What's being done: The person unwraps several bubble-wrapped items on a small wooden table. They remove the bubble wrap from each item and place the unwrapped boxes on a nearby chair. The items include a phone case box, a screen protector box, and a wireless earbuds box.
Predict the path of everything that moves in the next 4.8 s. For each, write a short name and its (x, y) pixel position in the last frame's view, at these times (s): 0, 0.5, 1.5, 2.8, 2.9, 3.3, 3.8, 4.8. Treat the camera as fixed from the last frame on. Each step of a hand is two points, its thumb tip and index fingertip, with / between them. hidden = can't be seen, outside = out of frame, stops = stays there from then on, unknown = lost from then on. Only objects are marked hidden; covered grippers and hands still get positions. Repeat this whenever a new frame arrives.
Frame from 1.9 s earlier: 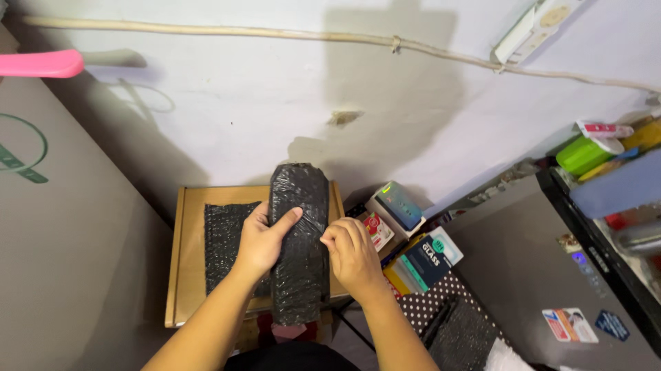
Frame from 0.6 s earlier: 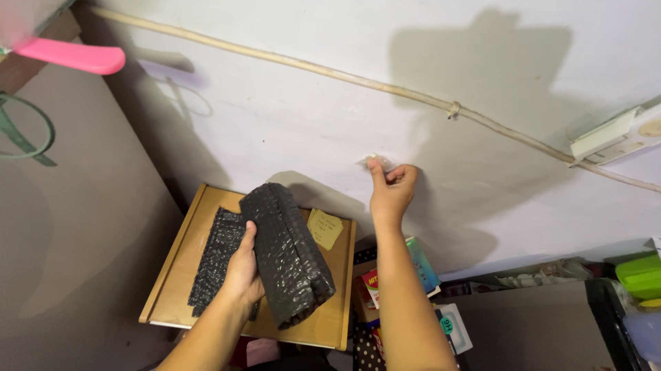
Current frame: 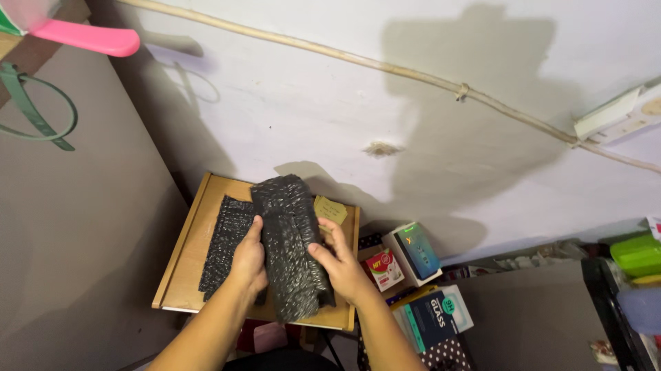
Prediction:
black bubble wrap sheet: (290, 247) (289, 257) (255, 275) (264, 259) stops
black earbuds box: hidden (321, 227) (326, 262) (362, 252) (363, 250) (367, 233) (382, 258) (354, 258)
white Hyundai earbuds box: hidden (321, 270) (314, 310) (376, 300) (389, 270) (400, 281) (400, 309) (363, 311)
left hand: (259, 218)/(284, 219) (261, 226)/(285, 227) (233, 236)/(257, 240) (383, 304)/(367, 267) (380, 292)/(374, 266) (370, 256)/(373, 248) (391, 295)/(389, 277) (353, 292)/(354, 272)
right hand: (314, 248)/(316, 224) (338, 251)/(315, 243) (333, 280)/(325, 279) (368, 284)/(389, 272) (365, 286)/(383, 273) (411, 287)/(441, 267) (411, 291)/(413, 279) (382, 277)/(371, 276)

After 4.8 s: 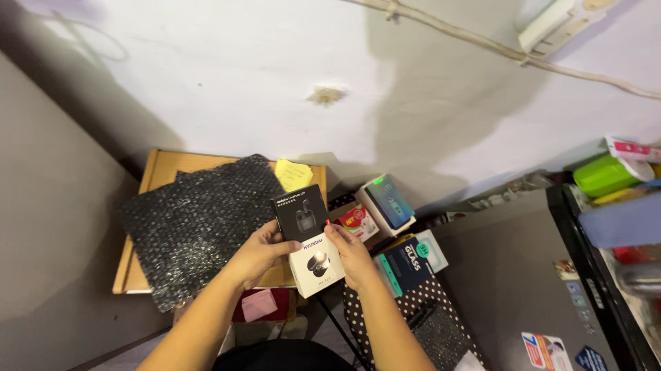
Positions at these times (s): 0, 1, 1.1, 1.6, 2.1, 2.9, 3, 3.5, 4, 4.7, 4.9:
black bubble wrap sheet: (202, 229) (202, 229) (202, 229) (202, 229) (202, 229) (202, 229) (202, 229) (220, 225) (263, 220) (248, 251) (243, 255)
black earbuds box: (301, 213) (330, 216) (344, 215) (432, 198) (442, 237) (439, 246) stops
white Hyundai earbuds box: (317, 264) (341, 268) (352, 265) (426, 237) (427, 271) (417, 269) stops
left hand: (297, 246)/(299, 226) (324, 247)/(323, 224) (329, 243)/(322, 221) (317, 246)/(315, 233) (357, 255)/(354, 241) (288, 232)/(284, 214) (260, 232)/(249, 212) (191, 271)/(144, 241) (247, 269)/(234, 229) (221, 257)/(222, 228) (221, 256)/(220, 228)
right hand: (329, 227)/(320, 229) (358, 233)/(348, 233) (371, 234)/(360, 231) (450, 218)/(437, 219) (454, 261)/(440, 261) (388, 240)/(392, 237) (358, 231)/(360, 227) (295, 225)/(310, 222) (333, 233)/(336, 231) (238, 283)/(244, 276) (232, 291)/(239, 288)

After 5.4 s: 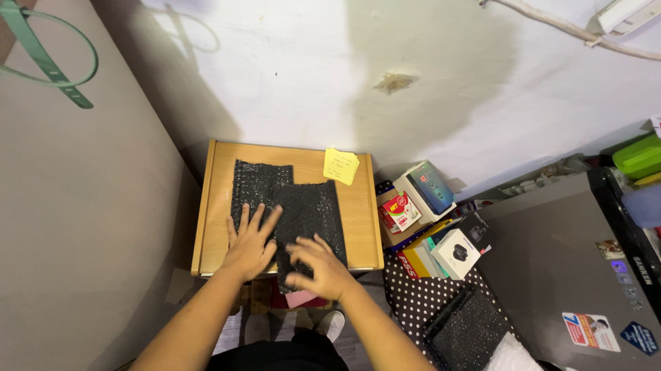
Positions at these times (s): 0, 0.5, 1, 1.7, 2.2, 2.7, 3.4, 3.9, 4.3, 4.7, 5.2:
black bubble wrap sheet: (309, 232) (305, 236) (306, 231) (309, 242) (312, 236) (317, 238) (507, 334) (479, 338) (474, 327) (465, 321) (490, 322)
black bubble wrap sheet: (260, 204) (256, 205) (233, 189) (310, 224) (313, 223) (320, 227) (514, 331) (485, 335) (479, 324) (470, 319) (494, 321)
stack of folded black bubble wrap: (469, 328) (469, 328) (469, 328) (469, 328) (469, 328) (469, 328) (469, 328) (469, 328) (517, 322) (497, 323) (512, 330)
left hand: (273, 244)/(277, 210) (275, 232)/(257, 200) (237, 209)/(227, 194) (301, 242)/(295, 203) (303, 253)/(300, 219) (307, 258)/(306, 224) (491, 350)/(479, 291) (481, 362)/(479, 337) (469, 327)/(451, 298) (458, 325)/(444, 317) (482, 330)/(477, 323)
right hand: (289, 276)/(298, 264) (290, 238)/(303, 204) (294, 229)/(311, 199) (326, 222)/(341, 206) (303, 229)/(308, 204) (333, 237)/(345, 235) (504, 344)/(510, 339) (483, 346)/(497, 349) (469, 336)/(493, 344) (473, 332)/(492, 335) (504, 362)/(517, 355)

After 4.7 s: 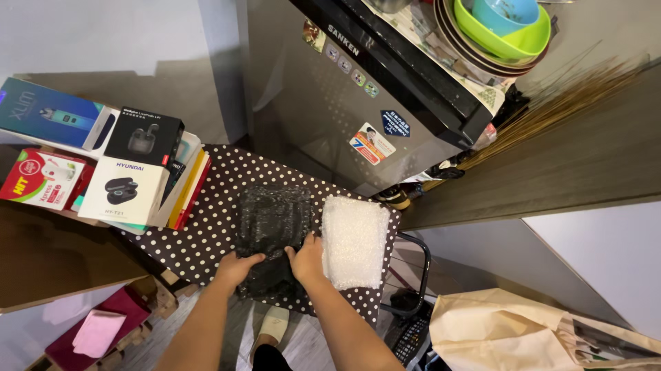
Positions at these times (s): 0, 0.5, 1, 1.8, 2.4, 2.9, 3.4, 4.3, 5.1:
black bubble wrap sheet: (273, 242) (277, 231) (313, 237) (307, 236) (279, 247) stops
black bubble wrap sheet: (273, 237) (277, 229) (313, 234) (307, 233) (279, 247) stops
stack of folded black bubble wrap: (275, 232) (277, 234) (313, 241) (306, 239) (282, 256) (282, 256) (282, 256) (282, 256) hidden
black earbuds box: (144, 138) (144, 138) (144, 138) (144, 138) (144, 138) (152, 158) (158, 166) (159, 156) (158, 161)
white Hyundai earbuds box: (123, 191) (123, 191) (123, 191) (123, 191) (123, 191) (133, 212) (144, 218) (133, 206) (132, 214)
left hand: (262, 256)/(255, 255) (267, 252)/(269, 243) (304, 249)/(283, 230) (347, 251)/(335, 220) (230, 271)/(193, 229) outside (94, 231)/(96, 217) (93, 212)/(94, 203) outside
right hand: (287, 246)/(311, 229) (336, 244)/(346, 225) (352, 245)/(351, 222) (337, 242)/(350, 222) (317, 215)/(319, 204) (156, 195)/(175, 182) (168, 200)/(185, 187) (158, 194)/(200, 189) outside

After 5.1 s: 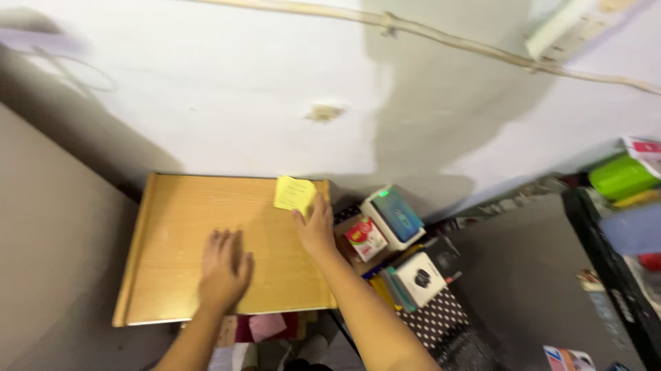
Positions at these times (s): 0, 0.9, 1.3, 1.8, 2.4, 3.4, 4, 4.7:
yellow sticky notes: (294, 194) (278, 221) (276, 242) (273, 241) (260, 242) (303, 270) (300, 302) (294, 311)
wooden drawer with white front: hidden hidden hidden hidden hidden (226, 326) (228, 345) (232, 350)
left hand: (247, 255)/(233, 233) (259, 231)/(249, 207) (260, 248)/(259, 224) (252, 247)/(251, 224) (246, 249)/(246, 225) (245, 362)/(238, 324) (234, 365)/(235, 356) outside/(274, 330)
right hand: (294, 210)/(320, 189) (283, 227)/(283, 219) (276, 247)/(281, 233) (275, 242)/(276, 233) (269, 252)/(260, 234) (308, 282)/(308, 267) (305, 311)/(301, 295) (300, 320)/(296, 313)

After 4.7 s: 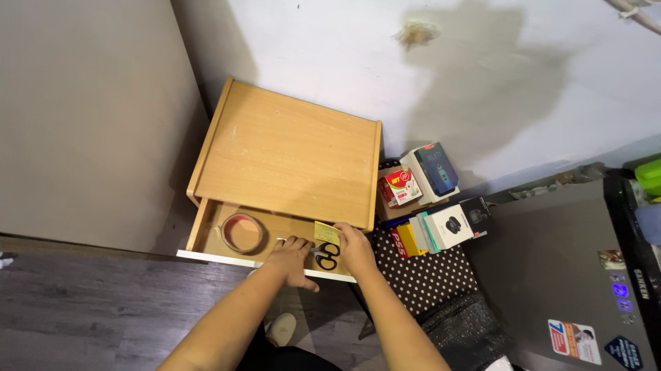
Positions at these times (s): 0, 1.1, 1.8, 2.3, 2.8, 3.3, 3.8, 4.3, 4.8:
black earbuds box: (477, 214) (477, 214) (477, 214) (477, 214) (477, 214) (483, 223) (496, 224) (447, 164) (347, 144)
white Hyundai earbuds box: (451, 226) (451, 226) (451, 226) (451, 226) (451, 226) (448, 239) (457, 246) (426, 209) (332, 190)
yellow sticky notes: (327, 233) (294, 229) hidden hidden hidden hidden hidden hidden hidden
glass screen protector box: (432, 233) (432, 233) (432, 233) (432, 233) (432, 233) (424, 250) (434, 257) (404, 211) (305, 165)
wooden drawer with white front: (271, 245) (271, 239) (273, 215) (281, 212) hidden hidden hidden hidden hidden
black-handled scissors: (316, 251) (296, 253) hidden hidden hidden hidden hidden hidden hidden
left hand: (315, 291)/(309, 241) (279, 266)/(282, 264) (292, 220)/(307, 196) (306, 217)/(319, 190) (414, 209)/(413, 179) (473, 221)/(451, 209) (486, 229)/(459, 213) (436, 170)/(429, 173) (309, 144)/(312, 147)
right hand: (339, 234)/(337, 227) (305, 238)/(306, 231) (330, 235)/(335, 207) (334, 221)/(337, 203) (443, 225)/(466, 221) (483, 242)/(468, 248) (492, 238)/(478, 240) (458, 185)/(452, 182) (354, 160)/(344, 164)

